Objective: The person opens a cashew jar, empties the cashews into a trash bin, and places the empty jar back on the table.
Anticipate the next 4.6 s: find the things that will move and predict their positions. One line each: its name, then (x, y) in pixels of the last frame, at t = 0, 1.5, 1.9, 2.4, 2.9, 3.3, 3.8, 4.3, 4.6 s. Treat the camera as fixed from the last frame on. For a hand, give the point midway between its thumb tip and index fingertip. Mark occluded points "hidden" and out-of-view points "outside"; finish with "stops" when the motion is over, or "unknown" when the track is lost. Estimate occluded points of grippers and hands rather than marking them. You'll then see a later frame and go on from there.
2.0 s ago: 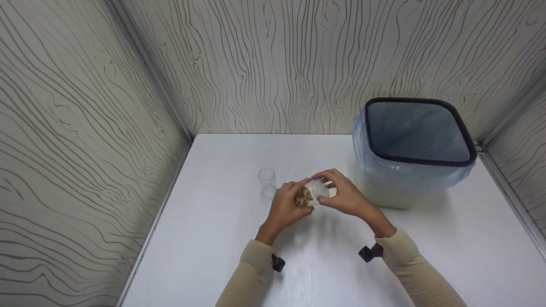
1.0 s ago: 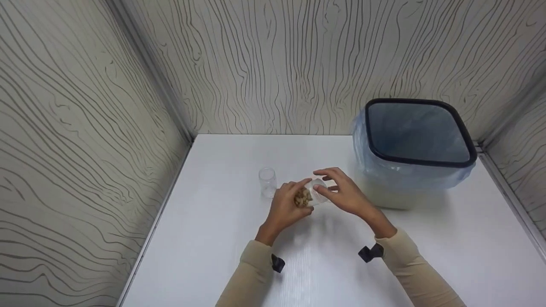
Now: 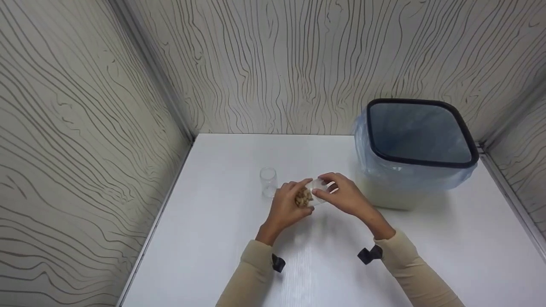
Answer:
clear jar lid: (320, 189) (321, 187) (321, 187) (322, 186) (324, 185) (326, 184) (327, 183) stops

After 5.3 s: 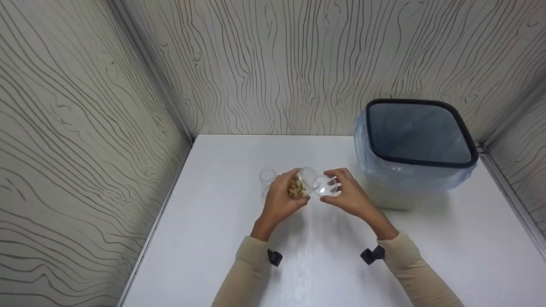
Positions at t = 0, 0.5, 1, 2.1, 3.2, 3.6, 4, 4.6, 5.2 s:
clear plastic jar: (300, 185) (301, 183) (301, 182) (302, 176) (307, 169) (308, 167) (311, 164) (314, 161) (316, 160)
clear jar lid: (326, 186) (325, 188) (325, 188) (320, 193) (316, 193) (315, 194) (312, 196) (309, 197) (308, 197)
cashews: (295, 188) (295, 188) (295, 186) (297, 180) (301, 173) (303, 171) (306, 168) (308, 166) (310, 165)
left hand: (312, 191) (311, 189) (311, 187) (313, 180) (317, 173) (319, 171) (321, 169) (325, 166) (327, 165)
right hand: (329, 193) (328, 194) (328, 195) (323, 199) (317, 199) (315, 200) stops

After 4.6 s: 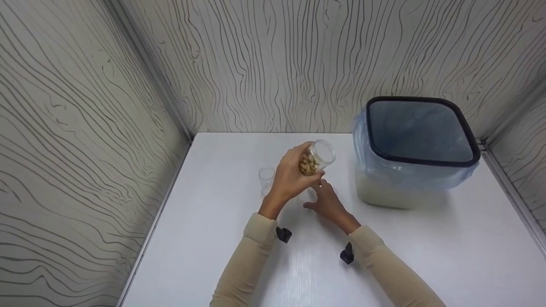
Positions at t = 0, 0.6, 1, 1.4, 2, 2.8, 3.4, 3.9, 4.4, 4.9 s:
clear plastic jar: (313, 160) (315, 159) (316, 159) (317, 159) (316, 159) (317, 157) (317, 156) (317, 155) (318, 153) (319, 150)
cashews: (307, 165) (309, 164) (310, 164) (312, 164) (311, 163) (312, 162) (311, 160) (311, 160) (311, 157) (312, 153)
left hand: (325, 165) (327, 164) (328, 164) (328, 164) (329, 163) (327, 161) (328, 160) (328, 159) (327, 157) (328, 154)
right hand: (311, 199) (311, 199) (312, 199) (312, 200) (312, 199) (319, 183) (330, 168) (334, 154) (338, 144) (350, 133)

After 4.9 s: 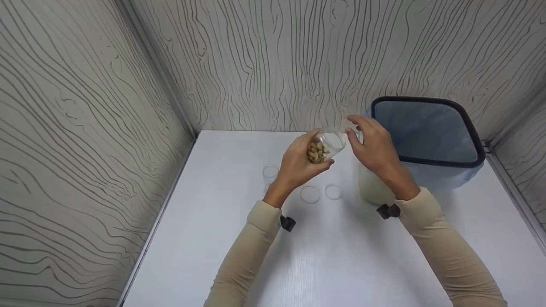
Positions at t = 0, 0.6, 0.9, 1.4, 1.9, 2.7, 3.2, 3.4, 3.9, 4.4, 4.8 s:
clear plastic jar: (323, 148) (328, 144) (331, 142) (335, 140) (337, 139) (339, 139) (342, 139) (343, 138) (348, 135) (354, 132) (359, 130)
cashews: (317, 152) (321, 148) (324, 147) (328, 144) (331, 142) (333, 143) (335, 143) (336, 142) (341, 139) (347, 136) (353, 134)
left hand: (332, 153) (337, 149) (339, 147) (343, 145) (347, 145) (349, 145) (351, 146) (352, 145) (358, 142) (363, 139) (368, 138)
right hand: (354, 132) (375, 123) (386, 121) (405, 119) (426, 120) (454, 124) (457, 124) (459, 122) stops

